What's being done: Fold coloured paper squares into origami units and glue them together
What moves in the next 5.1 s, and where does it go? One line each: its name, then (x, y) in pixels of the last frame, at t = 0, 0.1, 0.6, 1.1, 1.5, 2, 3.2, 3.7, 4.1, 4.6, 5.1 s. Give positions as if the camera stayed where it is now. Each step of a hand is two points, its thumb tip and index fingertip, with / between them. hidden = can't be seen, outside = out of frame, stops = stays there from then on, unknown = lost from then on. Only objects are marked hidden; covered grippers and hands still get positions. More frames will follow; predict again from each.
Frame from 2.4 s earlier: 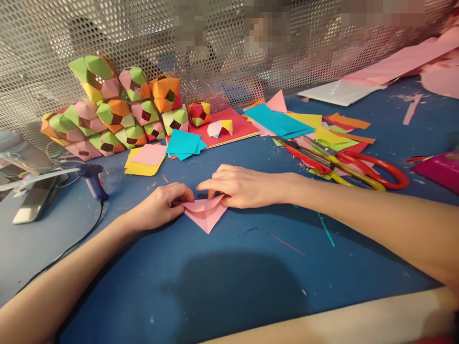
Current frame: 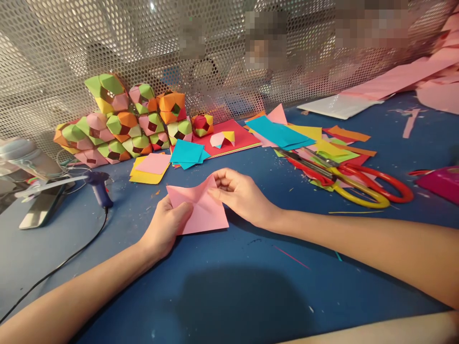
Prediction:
pink origami paper square: (200, 206) (200, 207) (194, 199) (205, 211) (200, 204) (202, 208) (196, 202) (199, 201) (201, 207) (205, 217) (205, 218)
left hand: (195, 208)/(198, 203) (194, 207)/(197, 204) (190, 198)/(191, 190) (196, 200)/(194, 192) (195, 199)/(194, 190) (194, 199)/(196, 193) (189, 195)/(188, 188) (190, 194)/(192, 186) (190, 194)/(194, 191) (199, 203)/(204, 208) (200, 203)/(200, 212)
right hand: (209, 191)/(209, 184) (209, 190)/(209, 185) (209, 193)/(207, 184) (210, 192)/(199, 181) (209, 189)/(206, 180) (208, 188)/(212, 189) (203, 196)/(206, 190) (207, 190)/(211, 188) (206, 190)/(207, 188) (198, 199)/(206, 204) (200, 196)/(204, 205)

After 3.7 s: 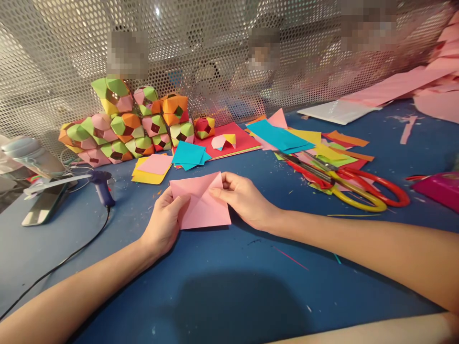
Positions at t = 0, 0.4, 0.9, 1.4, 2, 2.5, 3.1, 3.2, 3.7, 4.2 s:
pink origami paper square: (201, 201) (203, 206) (207, 216) (207, 217) (206, 220) stops
left hand: (193, 194)/(194, 186) (192, 194)/(196, 191) (201, 202)/(206, 207) (201, 203)/(202, 211) (202, 202)/(195, 216) (199, 199)/(200, 211) (202, 202)/(202, 208) (202, 202)/(201, 212) (196, 209)/(207, 201) (208, 206)/(208, 206)
right hand: (209, 190)/(213, 189) (207, 190)/(209, 188) (200, 199)/(208, 204) (202, 195)/(206, 204) (205, 198)/(212, 206) (203, 200)/(208, 205) (207, 204)/(209, 208) (206, 205)/(209, 207) (212, 203)/(203, 210) (212, 212)/(204, 213)

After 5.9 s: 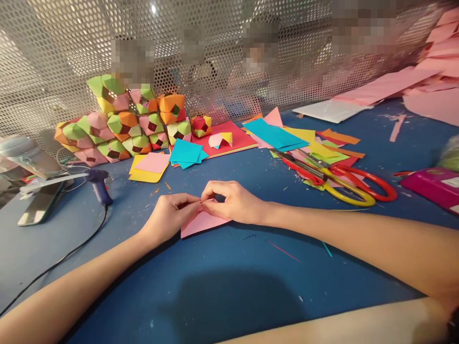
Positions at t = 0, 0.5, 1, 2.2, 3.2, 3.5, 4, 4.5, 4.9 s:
pink origami paper square: (202, 219) (200, 206) (201, 210) (207, 211) (202, 198) (204, 207) (204, 213) (206, 214) (208, 214)
left hand: (203, 205)/(206, 206) (198, 198)/(197, 203) (204, 202)/(200, 208) (203, 202)/(205, 209) (192, 197)/(186, 199) (194, 200)/(188, 204) (196, 200)/(190, 206) (199, 200)/(193, 206) (202, 202)/(194, 206)
right hand: (205, 204)/(207, 207) (206, 196)/(207, 199) (204, 199)/(205, 201) (210, 195)/(215, 203) (206, 186)/(211, 187) (206, 194)/(212, 193) (211, 201)/(209, 204) (205, 199)/(200, 198) (207, 195)/(201, 199)

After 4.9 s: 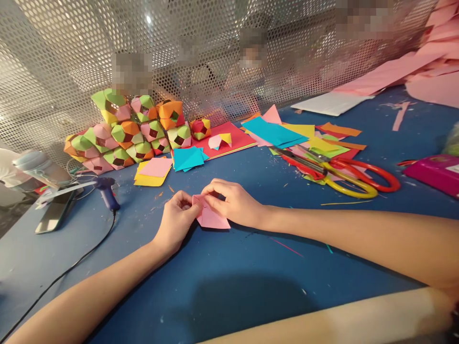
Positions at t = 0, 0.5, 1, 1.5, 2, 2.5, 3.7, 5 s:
pink origami paper square: (210, 214) (212, 221) (209, 216) (212, 216) (207, 212) (201, 196) (202, 207) (203, 203)
left hand: (204, 203)/(197, 207) (204, 207)/(201, 212) (201, 205)/(198, 209) (201, 207)/(199, 209) (199, 201)/(196, 203) (193, 199)/(187, 198) (201, 200)/(201, 199) (196, 193)/(203, 195)
right hand: (208, 196)/(203, 200) (204, 202)/(204, 205) (201, 204)/(203, 199) (204, 198)/(207, 205) (203, 199)/(202, 203) (207, 193)/(206, 186) (205, 196)/(202, 198) (207, 191)/(207, 199)

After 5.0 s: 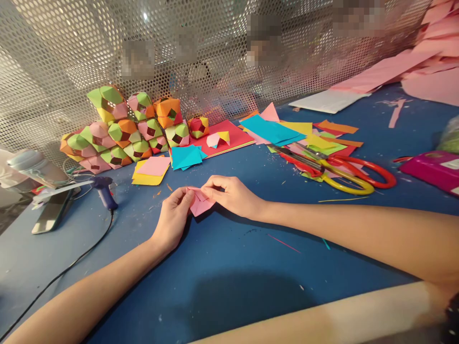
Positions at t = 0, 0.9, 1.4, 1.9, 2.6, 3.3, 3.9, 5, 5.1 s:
pink origami paper square: (201, 202) (200, 201) (197, 200) (195, 195) (202, 202) (203, 206) (208, 212) stops
left hand: (194, 191)/(201, 193) (192, 190)/(198, 193) (192, 191)/(196, 195) (190, 191)/(187, 196) (198, 193)/(205, 194) (202, 196)/(204, 207) (205, 199)/(206, 212) (198, 206)/(202, 206) (199, 207)/(203, 207)
right hand: (204, 190)/(205, 197) (205, 186)/(208, 201) (203, 192)/(200, 197) (200, 194)/(200, 186) (202, 191)/(206, 199) (203, 192)/(202, 198) (204, 194)/(204, 199) (201, 198)/(201, 201) (202, 197)/(201, 203)

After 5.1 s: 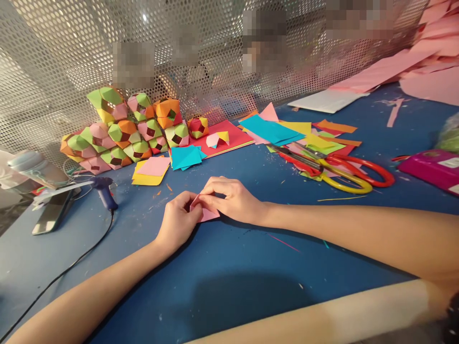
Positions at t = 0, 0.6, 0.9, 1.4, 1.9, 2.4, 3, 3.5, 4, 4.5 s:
pink origami paper square: (207, 211) (205, 208) (206, 209) (210, 215) (199, 204) (200, 207) (200, 207) (203, 182) (203, 175) (202, 168)
left hand: (199, 207)/(203, 207) (200, 195)/(204, 206) (199, 195)/(204, 207) (204, 200)/(205, 213) (198, 199)/(198, 199) (197, 202)/(197, 201) (196, 202)/(198, 198) (193, 195)/(189, 186) (196, 207)/(203, 203) (201, 216)/(209, 215)
right hand: (201, 197)/(201, 202) (204, 191)/(203, 198) (204, 193)/(201, 198) (203, 194)/(204, 200) (202, 196)/(204, 200) (201, 196)/(201, 201) (203, 195)/(205, 203) (207, 174)/(208, 180) (202, 163)/(198, 163) (156, 192)/(155, 187)

